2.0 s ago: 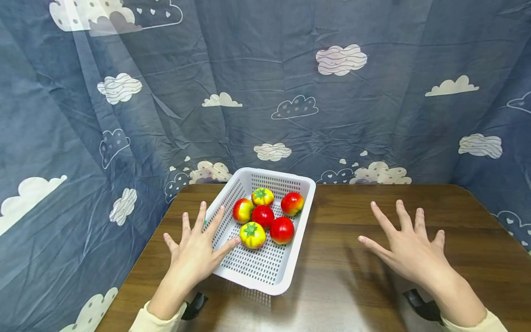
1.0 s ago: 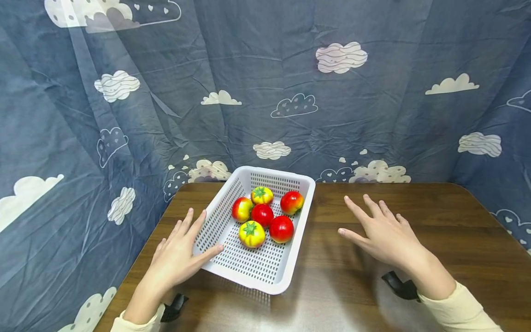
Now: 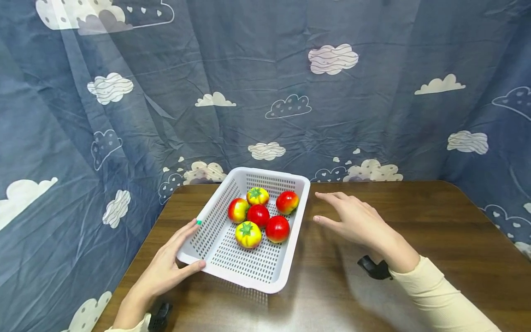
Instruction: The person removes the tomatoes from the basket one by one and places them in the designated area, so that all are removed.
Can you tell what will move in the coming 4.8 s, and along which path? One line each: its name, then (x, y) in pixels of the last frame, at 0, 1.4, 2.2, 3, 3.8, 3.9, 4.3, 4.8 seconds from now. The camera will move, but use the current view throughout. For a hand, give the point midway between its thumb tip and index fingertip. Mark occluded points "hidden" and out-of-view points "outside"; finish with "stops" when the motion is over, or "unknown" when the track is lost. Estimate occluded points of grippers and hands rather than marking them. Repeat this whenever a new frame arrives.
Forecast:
red and yellow tomato: (287, 203) (283, 203) (279, 202) (277, 201) (274, 194) (274, 193) (274, 189) (276, 188)
right hand: (321, 206) (288, 205) (287, 199) (285, 198) (281, 189) (281, 188) (284, 185) (287, 183)

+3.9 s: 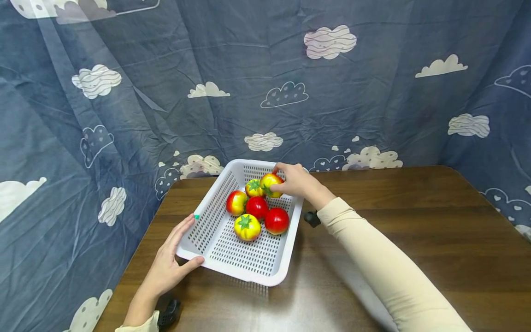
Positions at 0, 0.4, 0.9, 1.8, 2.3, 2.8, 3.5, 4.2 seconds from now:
red and yellow tomato: (272, 185) (272, 182) (274, 180) (283, 176) (296, 173) (310, 173) (326, 181) (336, 197)
right hand: (280, 180) (282, 177) (285, 175) (295, 171) (308, 168) (322, 168) (339, 176) (348, 192)

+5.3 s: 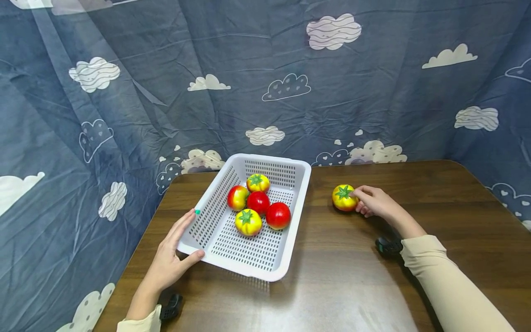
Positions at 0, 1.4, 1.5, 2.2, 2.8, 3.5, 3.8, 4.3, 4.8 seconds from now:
right hand: (356, 194) (358, 192) (358, 192) (359, 191) (360, 189) (360, 177) (354, 171) (331, 164) (306, 162)

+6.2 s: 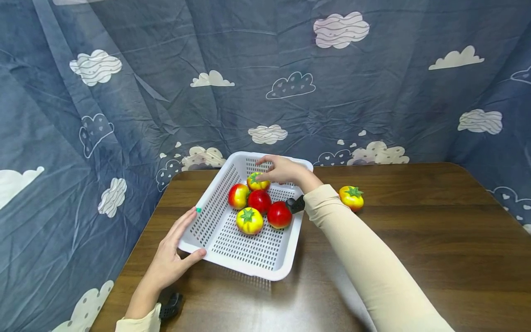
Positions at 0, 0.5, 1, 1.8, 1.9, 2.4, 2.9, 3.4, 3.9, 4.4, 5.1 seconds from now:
red and yellow tomato: (258, 182) (258, 182) (256, 181) (257, 182) (256, 182) (256, 183) (256, 184) (255, 183) (255, 184) (259, 183) (266, 173)
right hand: (264, 172) (260, 176) (265, 178) (266, 180) (266, 180) (268, 182) (265, 180) (263, 181) (262, 182) (265, 181) (273, 170)

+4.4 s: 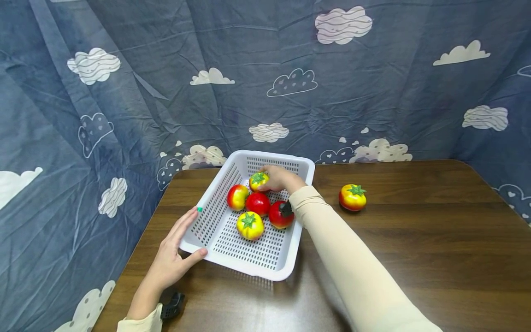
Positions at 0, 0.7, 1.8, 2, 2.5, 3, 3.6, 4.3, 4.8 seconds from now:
red and yellow tomato: (260, 182) (267, 171) (279, 168) (281, 169) (282, 170) (293, 170) (309, 172) (343, 172) (363, 173)
right hand: (267, 180) (274, 169) (286, 166) (288, 167) (290, 168) (301, 169) (317, 172) (350, 171) (370, 172)

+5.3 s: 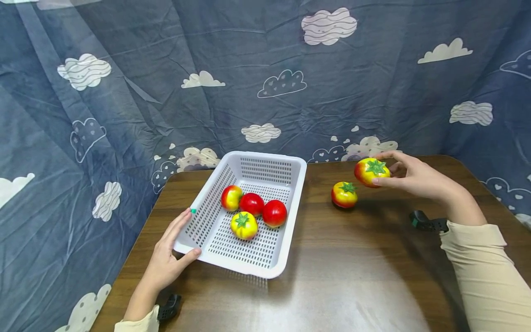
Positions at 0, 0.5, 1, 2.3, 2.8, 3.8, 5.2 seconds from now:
red and yellow tomato: (372, 172) (380, 175) (383, 180) (376, 190) (374, 191) (370, 190) (369, 191)
right hand: (378, 170) (389, 174) (392, 178) (386, 186) (384, 187) (383, 187) (342, 159)

